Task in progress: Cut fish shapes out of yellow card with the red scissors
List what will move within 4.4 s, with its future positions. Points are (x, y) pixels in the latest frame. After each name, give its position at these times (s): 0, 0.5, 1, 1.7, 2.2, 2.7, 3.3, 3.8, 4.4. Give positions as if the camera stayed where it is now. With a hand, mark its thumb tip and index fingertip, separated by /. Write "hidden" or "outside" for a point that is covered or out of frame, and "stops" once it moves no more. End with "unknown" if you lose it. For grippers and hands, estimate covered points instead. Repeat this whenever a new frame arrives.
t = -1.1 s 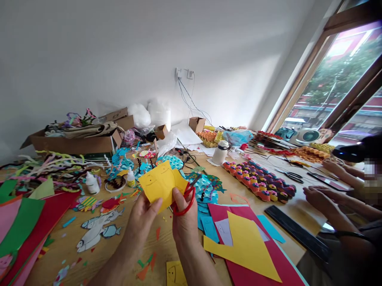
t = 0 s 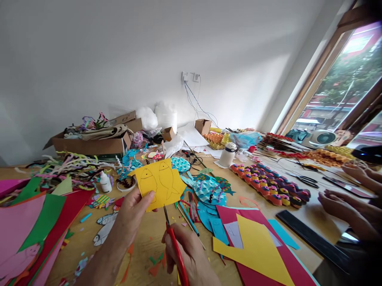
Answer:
red scissors: (173, 238) (172, 234) (174, 233) (178, 233) (176, 234) (185, 240) (179, 234) (179, 233) (181, 239)
yellow card with fish drawing: (158, 184) (162, 186) (166, 191) (172, 198) (170, 200) (162, 196) (166, 199) (167, 201) (165, 198)
left hand: (157, 191)/(158, 183) (158, 193)/(162, 187) (163, 197)/(167, 193) (169, 203)/(174, 196) (167, 197)/(171, 192) (164, 193)/(164, 188) (165, 196)/(168, 184) (169, 200)/(172, 193) (164, 197)/(168, 189)
right hand: (166, 228)/(164, 250) (165, 225)/(164, 246) (169, 225)/(165, 247) (172, 223)/(171, 244) (170, 228)/(169, 249) (184, 242)/(180, 267) (172, 224)/(166, 249) (170, 223)/(162, 245) (174, 232)/(173, 255)

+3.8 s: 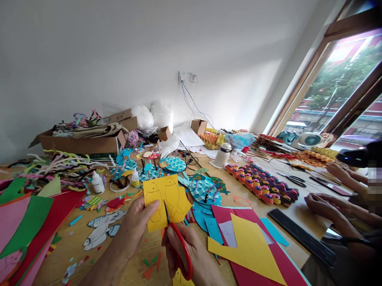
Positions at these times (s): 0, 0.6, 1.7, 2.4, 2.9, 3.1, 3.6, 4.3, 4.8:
red scissors: (175, 234) (177, 241) (178, 235) (179, 234) (178, 235) (181, 235) (183, 236) (188, 237) (189, 244)
yellow card with fish drawing: (164, 202) (161, 199) (166, 204) (167, 207) (168, 208) (170, 212) (171, 215) (175, 226) (176, 237)
left hand: (165, 201)/(168, 193) (160, 198)/(164, 189) (169, 204)/(173, 195) (169, 206)/(174, 201) (169, 206)/(173, 200) (172, 211)/(177, 202) (174, 214)/(180, 206) (185, 224)/(192, 222) (189, 234)/(196, 234)
right hand: (166, 224)/(158, 247) (170, 234)/(169, 258) (168, 226)/(167, 249) (171, 225)/(162, 245) (171, 227)/(161, 247) (172, 226)/(170, 249) (176, 227)/(174, 250) (182, 227)/(170, 243) (186, 234)/(172, 232)

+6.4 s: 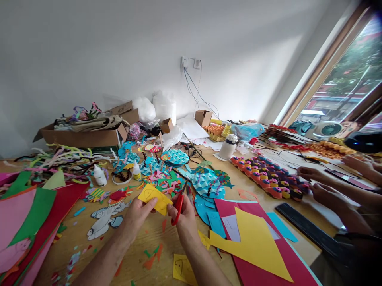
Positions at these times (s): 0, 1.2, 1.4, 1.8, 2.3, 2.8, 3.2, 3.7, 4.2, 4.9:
red scissors: (179, 203) (170, 185) (165, 183) (162, 180) (167, 188) (173, 191) (166, 196) (165, 198) (166, 226) (165, 231)
yellow card with fish drawing: (156, 199) (150, 193) (141, 186) (136, 182) (143, 189) (147, 187) (141, 195) (141, 195) (138, 196) (142, 198)
left hand: (160, 199)/(160, 197) (159, 186)/(157, 183) (150, 179)/(149, 175) (145, 177)/(148, 176) (151, 184)/(153, 183) (133, 170)/(148, 171) (148, 182)/(147, 182) (150, 186)/(150, 182) (149, 188)/(150, 184) (152, 189)/(153, 189)
right hand: (167, 205)/(173, 202) (152, 192)/(162, 186) (147, 190)/(157, 183) (145, 187)/(153, 179) (149, 193)/(158, 186) (155, 190)/(163, 187) (149, 200)/(157, 195) (147, 202)/(158, 196) (152, 217)/(155, 235) (153, 224)/(156, 243)

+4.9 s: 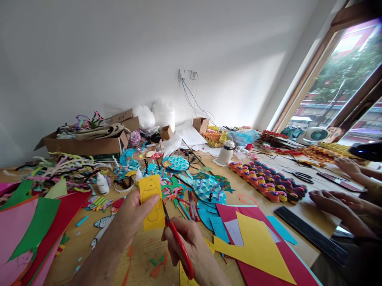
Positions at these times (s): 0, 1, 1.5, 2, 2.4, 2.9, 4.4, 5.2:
red scissors: (175, 234) (177, 234) (178, 233) (179, 232) (180, 233) (179, 236) (183, 238) (183, 238)
yellow card with fish drawing: (152, 203) (156, 203) (158, 205) (158, 204) (160, 206) (159, 205) (166, 211) (166, 214)
left hand: (162, 194)/(162, 195) (167, 197)/(166, 198) (169, 199)/(168, 200) (169, 198)/(168, 199) (172, 201)/(170, 201) (169, 199)/(169, 199) (173, 202)/(172, 204) (173, 203)/(175, 200)
right hand: (163, 228)/(167, 247) (168, 223)/(165, 245) (168, 222)/(167, 245) (170, 224)/(165, 243) (172, 222)/(167, 242) (171, 227)/(165, 245) (173, 225)/(171, 247) (175, 227)/(165, 248)

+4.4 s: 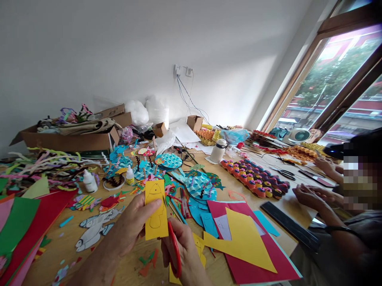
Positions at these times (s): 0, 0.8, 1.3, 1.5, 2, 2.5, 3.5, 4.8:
yellow card with fish drawing: (156, 209) (156, 212) (156, 213) (155, 213) (153, 216) (152, 217) (153, 218) (149, 223)
right hand: (163, 223)/(160, 245) (164, 225)/(154, 246) (165, 224)/(166, 247) (165, 223)/(166, 246) (162, 224)/(163, 246) (164, 227)/(166, 249) (165, 229)/(164, 248) (165, 232)/(175, 254)

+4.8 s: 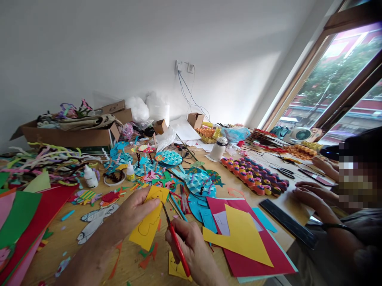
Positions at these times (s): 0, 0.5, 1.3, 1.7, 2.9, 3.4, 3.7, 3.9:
yellow card with fish drawing: (149, 218) (152, 216) (158, 218) (159, 218) (162, 220) (160, 223) stops
left hand: (164, 199)/(163, 203) (165, 198)/(166, 200) (170, 199)/(168, 203) (170, 200)/(167, 206) (171, 199)/(167, 203) (172, 200)/(173, 202) (172, 202)/(172, 203) (171, 200)/(170, 205)
right hand: (165, 226)/(175, 247) (166, 225)/(174, 247) (169, 221)/(161, 243) (169, 223)/(166, 245) (170, 222)/(159, 243) (172, 224)/(168, 245) (168, 224)/(171, 244) (169, 225)/(171, 245)

